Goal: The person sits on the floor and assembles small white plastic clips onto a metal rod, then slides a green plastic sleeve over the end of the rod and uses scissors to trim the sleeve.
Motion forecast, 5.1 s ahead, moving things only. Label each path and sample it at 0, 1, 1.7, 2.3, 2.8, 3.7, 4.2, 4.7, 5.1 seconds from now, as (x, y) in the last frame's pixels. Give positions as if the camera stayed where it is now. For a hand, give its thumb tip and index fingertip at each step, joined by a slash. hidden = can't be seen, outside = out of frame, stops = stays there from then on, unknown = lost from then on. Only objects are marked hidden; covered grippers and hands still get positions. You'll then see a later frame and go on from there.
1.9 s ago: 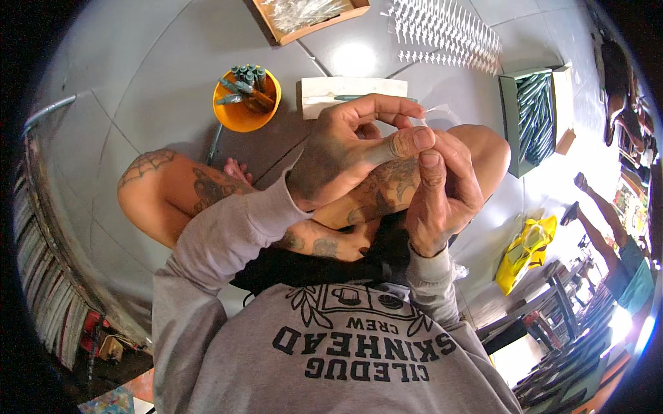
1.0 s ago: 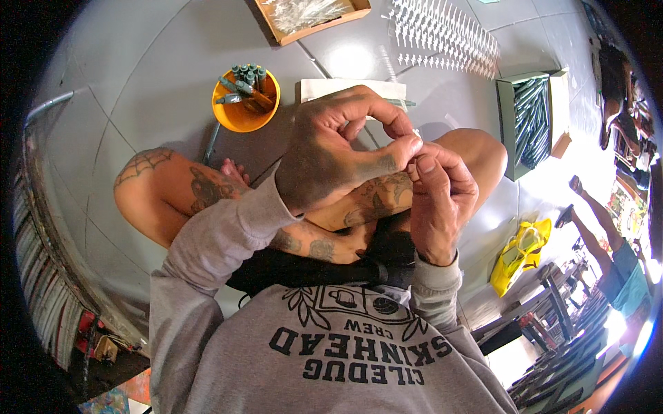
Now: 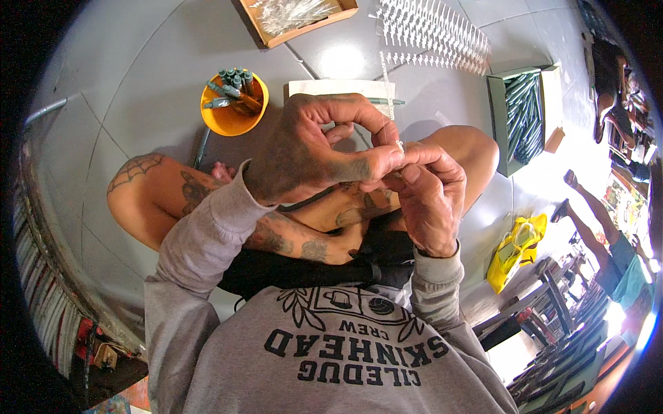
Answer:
clear sticker strip with white lettering: (391, 98) (396, 104) (382, 93) (380, 97) (379, 94) (378, 102) (370, 95) stops
left hand: (378, 158)/(377, 149) (387, 163)/(384, 152) (382, 157)/(377, 142) (387, 163)/(382, 144) (379, 149)/(378, 142) (385, 165)/(381, 152) (367, 153)/(369, 142) (371, 146)/(371, 138) (377, 161)/(372, 147)
right hand: (406, 163)/(392, 158) (404, 159)/(399, 158) (409, 160)/(390, 154) (401, 157)/(396, 152) (403, 161)/(385, 154) (406, 161)/(398, 154) (395, 166)/(381, 155) (395, 163)/(392, 153) (386, 160)/(390, 157)

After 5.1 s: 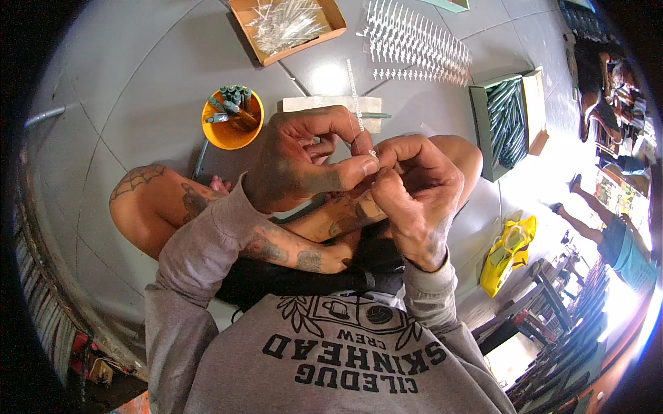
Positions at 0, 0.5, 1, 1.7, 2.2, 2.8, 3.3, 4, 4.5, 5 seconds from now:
clear sticker strip with white lettering: (357, 108) (358, 108) (358, 109) (359, 112) (376, 156) (393, 255) (374, 343) (358, 403) outside outside
left hand: (366, 169)/(362, 157) (364, 164)/(363, 159) (367, 164)/(366, 154) (384, 157)/(372, 147) (412, 191)/(382, 138) (432, 267)/(396, 239) (431, 335)/(377, 297) (424, 370)/(358, 368) (413, 374)/(356, 390) (414, 380)/(345, 405)
right hand: (374, 168)/(378, 165) (384, 176)/(374, 167) (384, 173)/(375, 164) (413, 188)/(421, 179) (454, 233)/(450, 211) (464, 302)/(466, 289) (466, 329)/(483, 311) (399, 359)/(463, 369) (401, 371)/(464, 382) (400, 377)/(460, 389)

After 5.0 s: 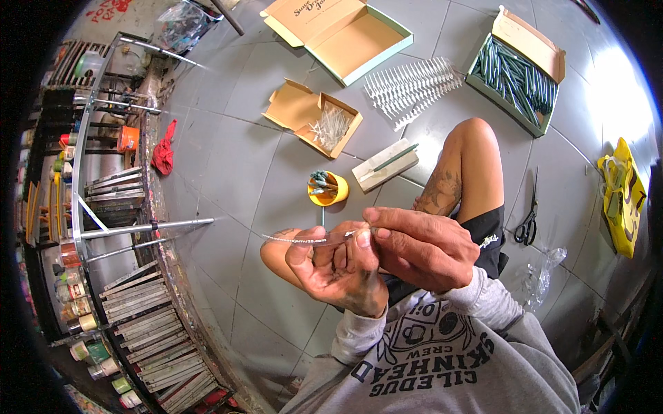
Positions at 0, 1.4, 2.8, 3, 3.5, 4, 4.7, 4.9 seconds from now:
left hand: (358, 230)/(310, 225) (353, 234)/(289, 219) (354, 239)/(286, 229) (355, 241)/(287, 224) (350, 242)/(282, 218) (350, 242)/(276, 218) (353, 237)/(275, 207) (352, 238)/(271, 210)
right hand: (383, 257)/(383, 228) (383, 262)/(378, 244) (380, 263)/(378, 245) (381, 264)/(380, 245) (383, 267)/(384, 244) (370, 269)/(376, 253) (376, 267)/(378, 250) (379, 268)/(377, 250)

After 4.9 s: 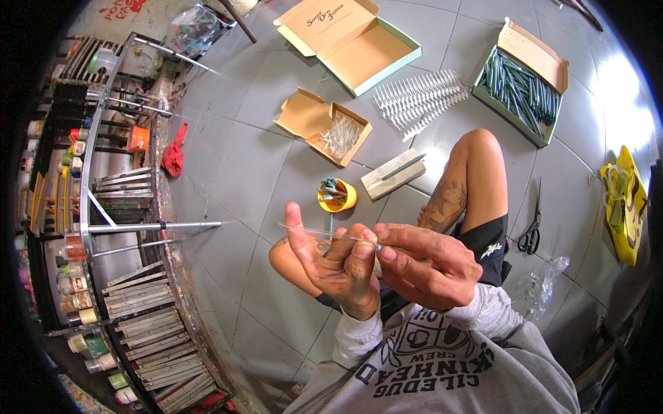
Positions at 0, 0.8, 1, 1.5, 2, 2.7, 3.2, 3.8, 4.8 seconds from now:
clear sticker strip with white lettering: (327, 234) (328, 245) (329, 237) (334, 240) (341, 244) (340, 222) (340, 229) (333, 228) (332, 242)
left hand: (363, 237)/(285, 210) (366, 242)/(283, 219) (367, 241)/(287, 219) (378, 244)/(282, 221) (394, 239)/(283, 220) (381, 244)/(268, 204) (386, 246)/(269, 213) (380, 249)/(260, 210) (377, 258)/(263, 219)
right hand: (388, 267)/(387, 247) (388, 265)/(391, 247) (388, 260)/(402, 236) (405, 241)/(400, 228) (408, 243)/(408, 231) (406, 242)/(398, 242) (399, 248)/(405, 242) (402, 248)/(394, 246) (395, 250)/(401, 245)

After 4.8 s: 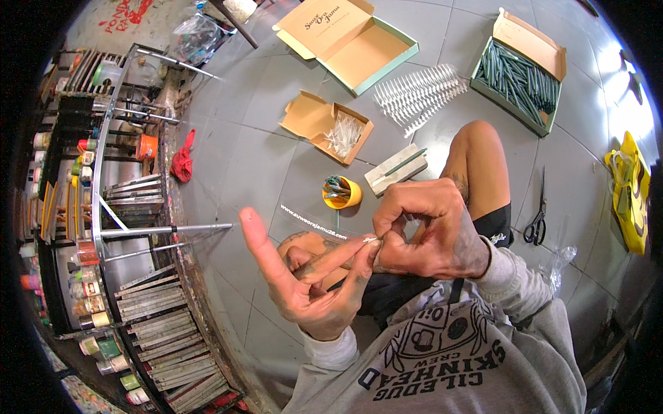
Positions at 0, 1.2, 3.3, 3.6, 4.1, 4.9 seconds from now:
clear sticker strip with white lettering: (327, 230) (321, 231) (318, 223) (317, 225) (332, 204) (322, 219)
left hand: (371, 244)/(264, 210) (359, 255)/(324, 227) (362, 251)/(253, 198) (363, 248)/(261, 197) (369, 245)/(274, 191) (364, 243)/(268, 191)
right hand: (390, 237)/(394, 232) (389, 249)/(388, 247) (381, 249)/(380, 249) (380, 251)/(377, 247) (385, 245)/(381, 244) (387, 249)/(379, 244)

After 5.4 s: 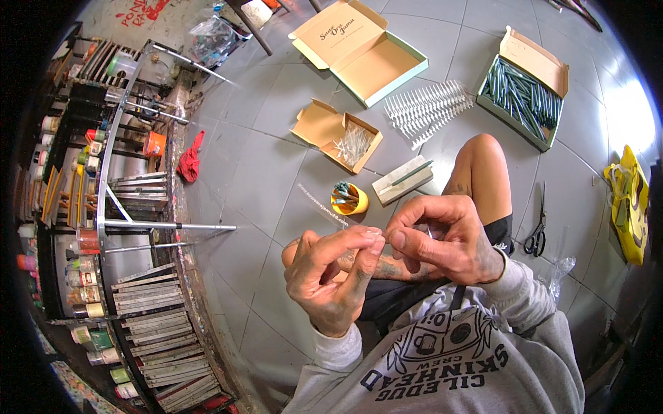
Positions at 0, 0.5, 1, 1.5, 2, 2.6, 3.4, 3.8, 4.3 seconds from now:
clear sticker strip with white lettering: (335, 215) (342, 210) (392, 202) (394, 192) (394, 193) (393, 190) (391, 196) (394, 193) (394, 191)
left hand: (378, 242)/(360, 235) (381, 243)/(369, 233) (379, 243)/(377, 231) (390, 239)/(388, 227) stops
right hand: (400, 239)/(396, 240) (399, 236)/(392, 238) (408, 233)/(397, 230) (414, 230)/(407, 227) (414, 229)/(407, 226) (416, 231)/(408, 228) (411, 232)/(401, 228) (414, 232)/(406, 229) (414, 232)/(408, 227)

